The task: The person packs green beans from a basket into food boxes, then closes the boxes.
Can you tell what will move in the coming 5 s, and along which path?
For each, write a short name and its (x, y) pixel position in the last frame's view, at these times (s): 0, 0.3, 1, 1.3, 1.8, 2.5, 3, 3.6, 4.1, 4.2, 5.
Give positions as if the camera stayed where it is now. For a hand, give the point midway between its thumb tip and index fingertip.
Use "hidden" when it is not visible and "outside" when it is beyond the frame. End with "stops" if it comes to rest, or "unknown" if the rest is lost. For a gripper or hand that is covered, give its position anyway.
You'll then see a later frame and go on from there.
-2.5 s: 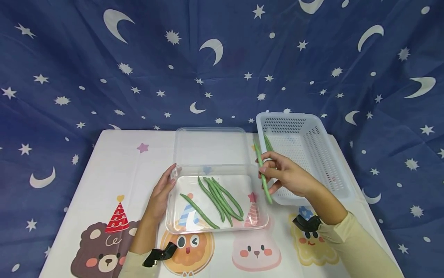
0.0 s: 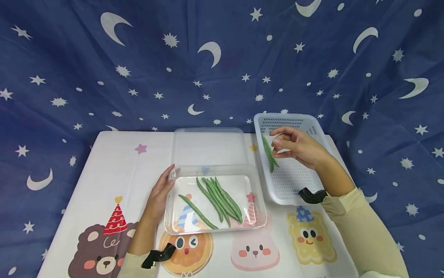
green bean: (269, 150) (269, 150) (269, 150) (269, 150) (269, 150) (271, 151) (270, 153) (280, 153) (287, 151) (288, 150) (283, 155)
green bean: (270, 160) (270, 160) (270, 160) (270, 160) (270, 160) (270, 160) (270, 160) (281, 160) (270, 155) stops
right hand: (271, 139) (275, 131) (270, 141) (268, 144) (267, 149) (268, 153) (268, 154) (279, 157) (285, 156) (286, 156) (280, 159)

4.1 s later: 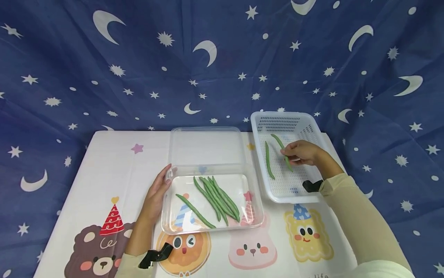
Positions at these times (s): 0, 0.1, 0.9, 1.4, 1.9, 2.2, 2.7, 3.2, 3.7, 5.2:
green bean: (284, 151) (284, 150) (279, 153) (268, 158) (260, 168) (254, 172) (248, 179) (246, 181) (244, 182) (225, 199)
right hand: (282, 154) (283, 154) (277, 158) (265, 159) (257, 167) (251, 172) (245, 178) (242, 180) (241, 180) (274, 140)

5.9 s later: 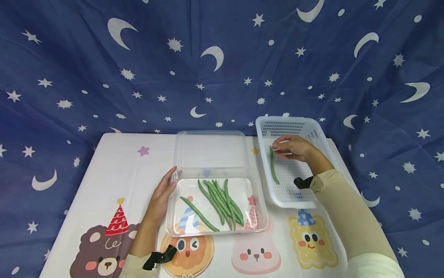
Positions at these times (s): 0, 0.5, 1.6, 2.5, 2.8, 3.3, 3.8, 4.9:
green bean: (272, 164) (272, 164) (273, 163) (275, 161) (277, 159) (280, 154) (282, 153) (259, 173)
right hand: (272, 145) (272, 150) (270, 158) (273, 155) (275, 152) (280, 144) (280, 143) (255, 162)

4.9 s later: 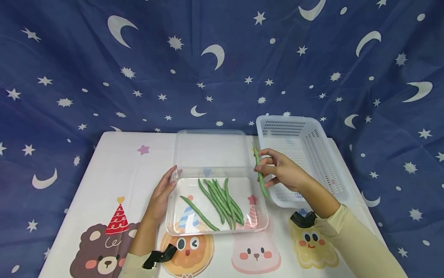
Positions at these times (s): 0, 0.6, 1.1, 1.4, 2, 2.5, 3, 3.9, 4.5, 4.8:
green bean: (259, 172) (250, 180) (246, 184) (247, 185) (244, 185) (242, 190) (218, 204) stops
left hand: (175, 173) (175, 173) (175, 173) (175, 173) (175, 174) (175, 173) (175, 174) (164, 167) (170, 148) (172, 144)
right hand: (255, 161) (245, 169) (242, 174) (241, 175) (240, 176) (237, 178) (238, 180) (245, 166) (245, 130) (242, 131)

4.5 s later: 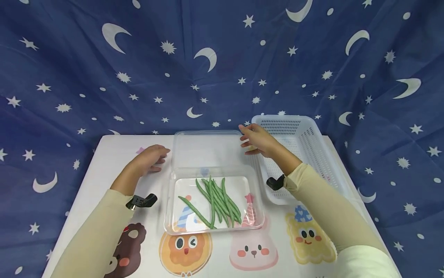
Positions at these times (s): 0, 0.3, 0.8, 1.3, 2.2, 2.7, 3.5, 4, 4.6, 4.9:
translucent plastic box lid: (208, 153) (208, 153) (208, 153) (208, 149) (209, 144) (212, 152) (215, 172) (211, 189) stops
left hand: (167, 150) (169, 145) (174, 143) (172, 141) (168, 145) (165, 152) (180, 179) (186, 209) (191, 210) (191, 208)
right hand: (240, 130) (237, 131) (238, 136) (237, 131) (255, 132) (260, 145) (252, 159) (240, 191) (244, 200) (244, 198)

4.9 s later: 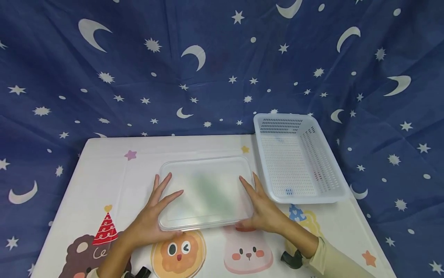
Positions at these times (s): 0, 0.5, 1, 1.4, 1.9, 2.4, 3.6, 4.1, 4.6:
left hand: (182, 213) (182, 212) (180, 204) (178, 200) (179, 202) (178, 201) (199, 205) (199, 203) (193, 197)
right hand: (237, 200) (235, 200) (233, 197) (236, 190) stops

